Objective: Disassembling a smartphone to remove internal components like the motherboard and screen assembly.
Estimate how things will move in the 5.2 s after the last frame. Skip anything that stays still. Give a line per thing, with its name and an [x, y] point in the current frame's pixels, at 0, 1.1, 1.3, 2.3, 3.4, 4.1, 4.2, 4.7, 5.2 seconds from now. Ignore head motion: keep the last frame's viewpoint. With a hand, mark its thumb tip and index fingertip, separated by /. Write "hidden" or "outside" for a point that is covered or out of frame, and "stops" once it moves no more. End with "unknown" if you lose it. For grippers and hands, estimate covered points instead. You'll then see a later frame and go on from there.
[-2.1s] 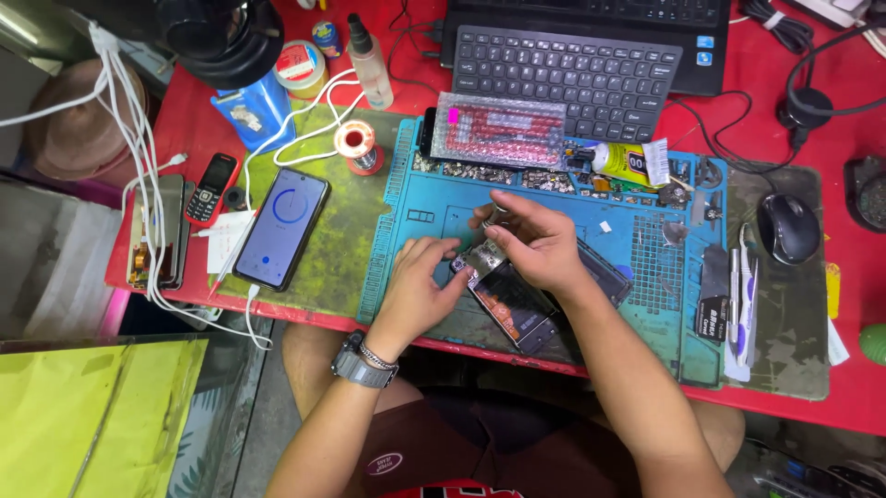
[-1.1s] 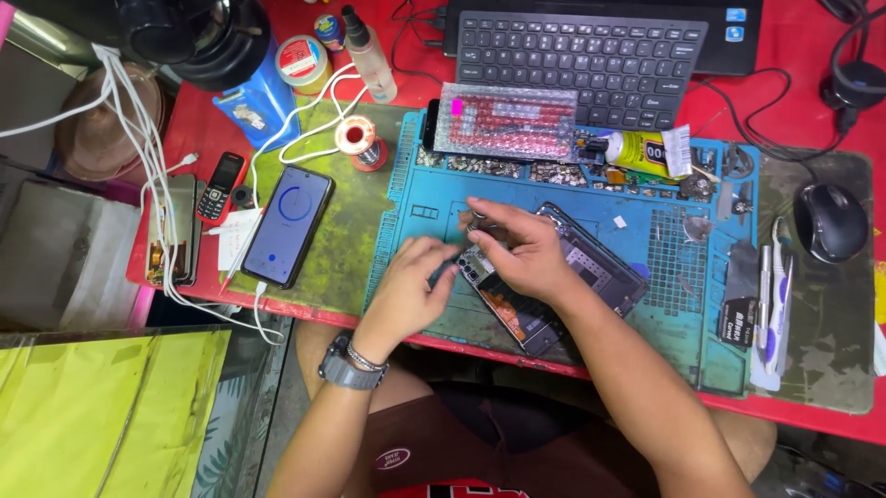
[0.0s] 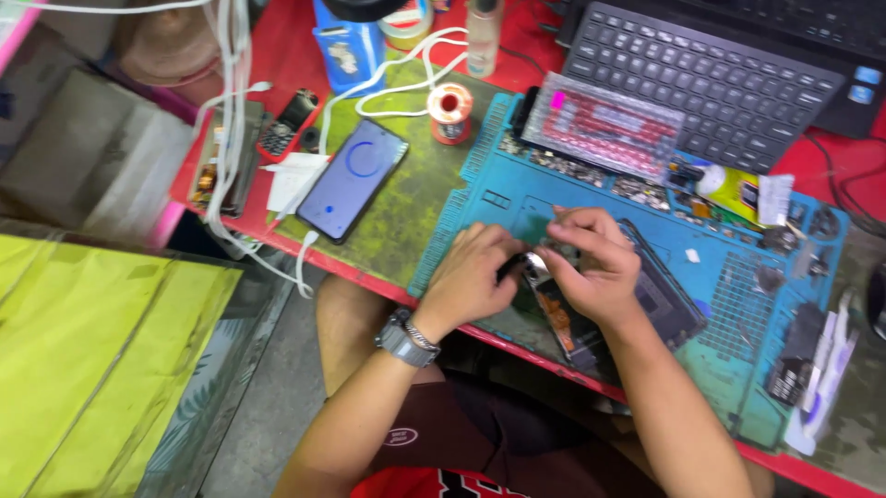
small silver screwdriver: [545, 241] [598, 211] [591, 212] [624, 199] [552, 240] [534, 257] [548, 254] stops
left hand: [520, 273]/[524, 253] [532, 253]/[532, 251] [531, 256]/[523, 261] [523, 223]/[510, 217] [525, 286]/[527, 257] [526, 291]/[524, 268] stops
right hand: [540, 249]/[550, 227] [582, 224]/[616, 176] [574, 227]/[603, 180] [607, 213]/[649, 164] [545, 250]/[566, 205] [539, 271]/[539, 254] [536, 278]/[540, 259] [540, 274]/[548, 256] [544, 268]/[552, 250]

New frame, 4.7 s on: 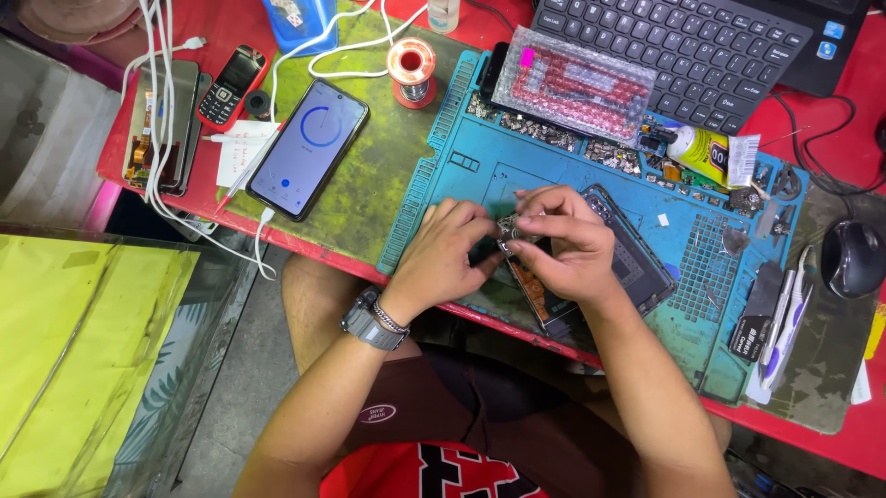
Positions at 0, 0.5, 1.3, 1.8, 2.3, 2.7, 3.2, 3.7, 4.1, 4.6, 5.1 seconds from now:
small silver screwdriver: [509, 225] [514, 223] [545, 205] [532, 227] [522, 232] [526, 224] [535, 224] [581, 194] [589, 184] [528, 230] [518, 235]
left hand: [499, 260]/[497, 238] [499, 259]/[496, 238] [505, 188]/[505, 186] [504, 263]/[508, 241] [510, 277]/[514, 244] [508, 274]/[513, 244] [508, 274]/[517, 242] [512, 232]/[515, 228] [488, 183]/[503, 173] [500, 276]/[507, 252] [501, 277]/[510, 250]
right hand: [511, 243]/[518, 224] [515, 236]/[522, 217] [532, 220]/[544, 173] [529, 238]/[526, 206] [533, 252]/[528, 232] [544, 232]/[530, 216] [542, 241]/[540, 209] [572, 203]/[602, 157] [583, 189]/[614, 146] [525, 233]/[531, 197] [528, 239]/[524, 217]

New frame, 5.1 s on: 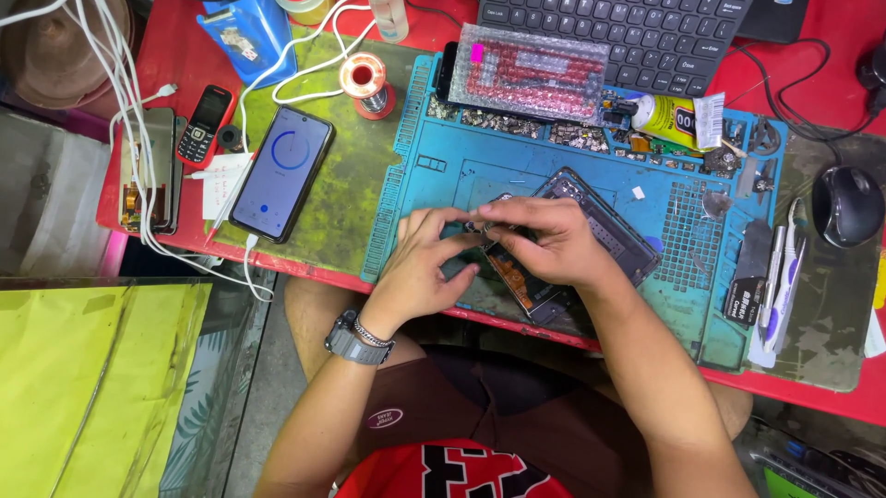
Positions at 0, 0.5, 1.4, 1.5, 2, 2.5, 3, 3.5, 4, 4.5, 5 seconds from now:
small silver screwdriver: [479, 227] [481, 223] [492, 217] [502, 215] [532, 183] [517, 200] [508, 217] [506, 213] [506, 208] [520, 202] [553, 176]
left hand: [477, 269]/[482, 243] [477, 272]/[480, 246] [482, 267]/[486, 240] [484, 265]/[484, 242] [463, 188]/[465, 183] [461, 183]/[470, 172] [497, 263]/[499, 237] [498, 264]/[495, 245] [495, 264]/[495, 243] [503, 262]/[498, 239] [495, 220]/[491, 214]
right hand: [490, 230]/[480, 208] [487, 248]/[483, 240] [496, 231]/[492, 200] [503, 225]/[499, 192] [525, 193]/[531, 149] [518, 206]/[513, 177] [511, 225]/[504, 205] [509, 220]/[510, 196] [505, 222]/[511, 199] [519, 215]/[516, 184] [548, 179]/[561, 138]

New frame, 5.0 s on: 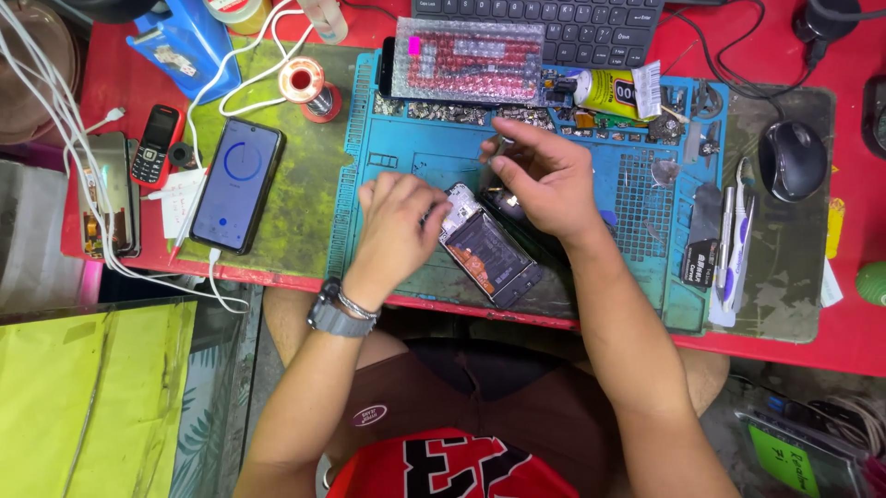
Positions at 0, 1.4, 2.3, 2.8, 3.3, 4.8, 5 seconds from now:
small silver screwdriver: [494, 160] [497, 159] [514, 150] [517, 179] [542, 148] [486, 235] [489, 234]
left hand: [449, 209]/[444, 204] [466, 223]/[462, 191] [424, 236]/[473, 188] [428, 239]/[471, 186] [480, 253]/[456, 185] stops
right hand: [490, 163]/[496, 122] [493, 159]/[498, 117] [520, 132]/[533, 95] [498, 161]/[499, 137] [528, 142]/[546, 101] [491, 244]/[495, 229] [488, 244]/[500, 235]

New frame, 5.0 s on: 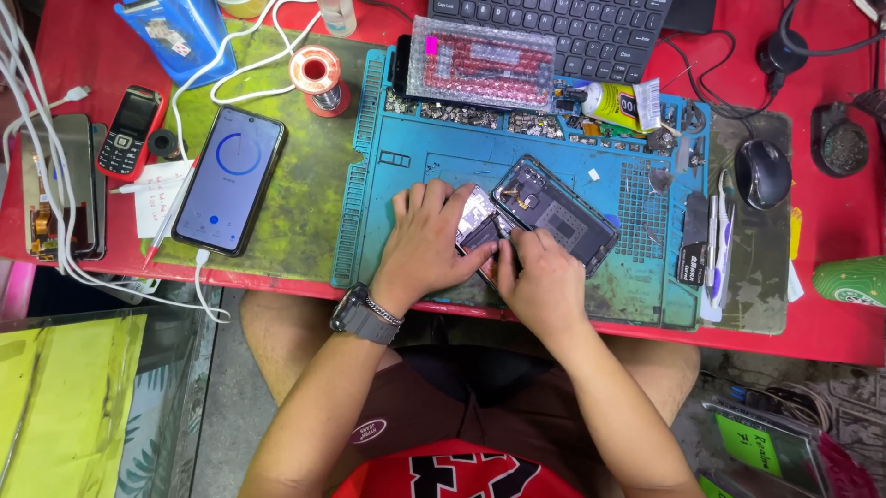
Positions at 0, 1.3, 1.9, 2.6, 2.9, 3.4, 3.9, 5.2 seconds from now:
small silver screwdriver: [504, 235] [515, 244] [515, 243] [516, 246] [521, 245] [546, 247] [557, 249] [557, 249]
silver motherboard cover plate: [475, 210] [469, 213] [451, 184] [368, 173] [389, 194] stops
left hand: [496, 251]/[469, 188] [479, 231]/[469, 204] [443, 194]/[449, 189] [363, 180]/[361, 165] [377, 190]/[376, 168] [485, 215]/[484, 216] stops
right hand: [503, 245]/[514, 236] [508, 243]/[514, 239] [508, 245]/[516, 242] [509, 246]/[517, 241] [511, 245]/[521, 236] [538, 238]/[549, 228] [546, 239]/[559, 228] [544, 240]/[558, 230]

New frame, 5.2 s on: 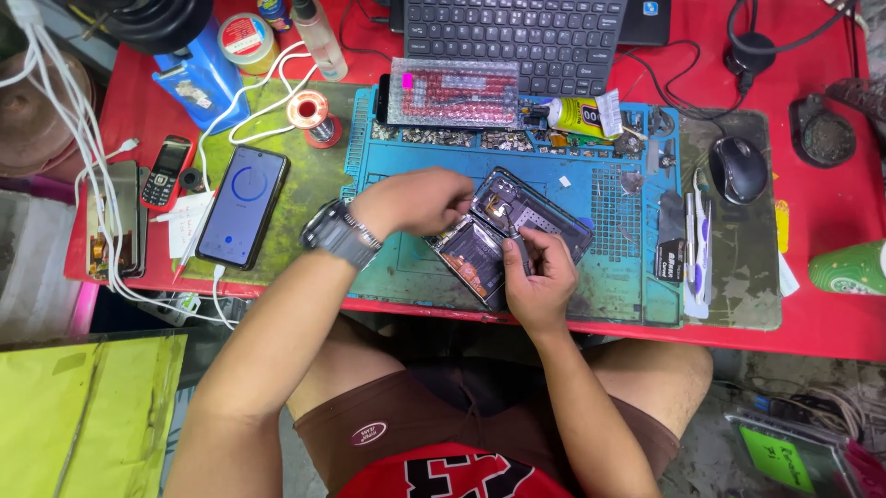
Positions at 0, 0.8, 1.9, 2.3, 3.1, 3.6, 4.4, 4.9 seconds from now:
opened smartphone body: [475, 256] [475, 256] [471, 252] [467, 249] [489, 264] [447, 285] [463, 274] [454, 263]
black phone back cover: [533, 219] [533, 219] [522, 220] [543, 209] [582, 203] stops
small silver screwdriver: [521, 246] [518, 247] [571, 232] [616, 219] [597, 271] [519, 273] [504, 170] [670, 263]
left hand: [457, 216]/[457, 216] [460, 223]/[447, 229] [442, 270]/[431, 237] [440, 267]/[429, 238] [453, 278]/[492, 228] [440, 287]/[441, 281] [447, 276]/[450, 259] [446, 297]/[452, 233]
right hand: [509, 238]/[521, 228] [508, 239]/[520, 228] [535, 276]/[574, 230] [593, 225]/[594, 220] [571, 276]/[577, 264] [512, 275]/[509, 264] [494, 182]/[492, 175] [664, 272]/[676, 247]

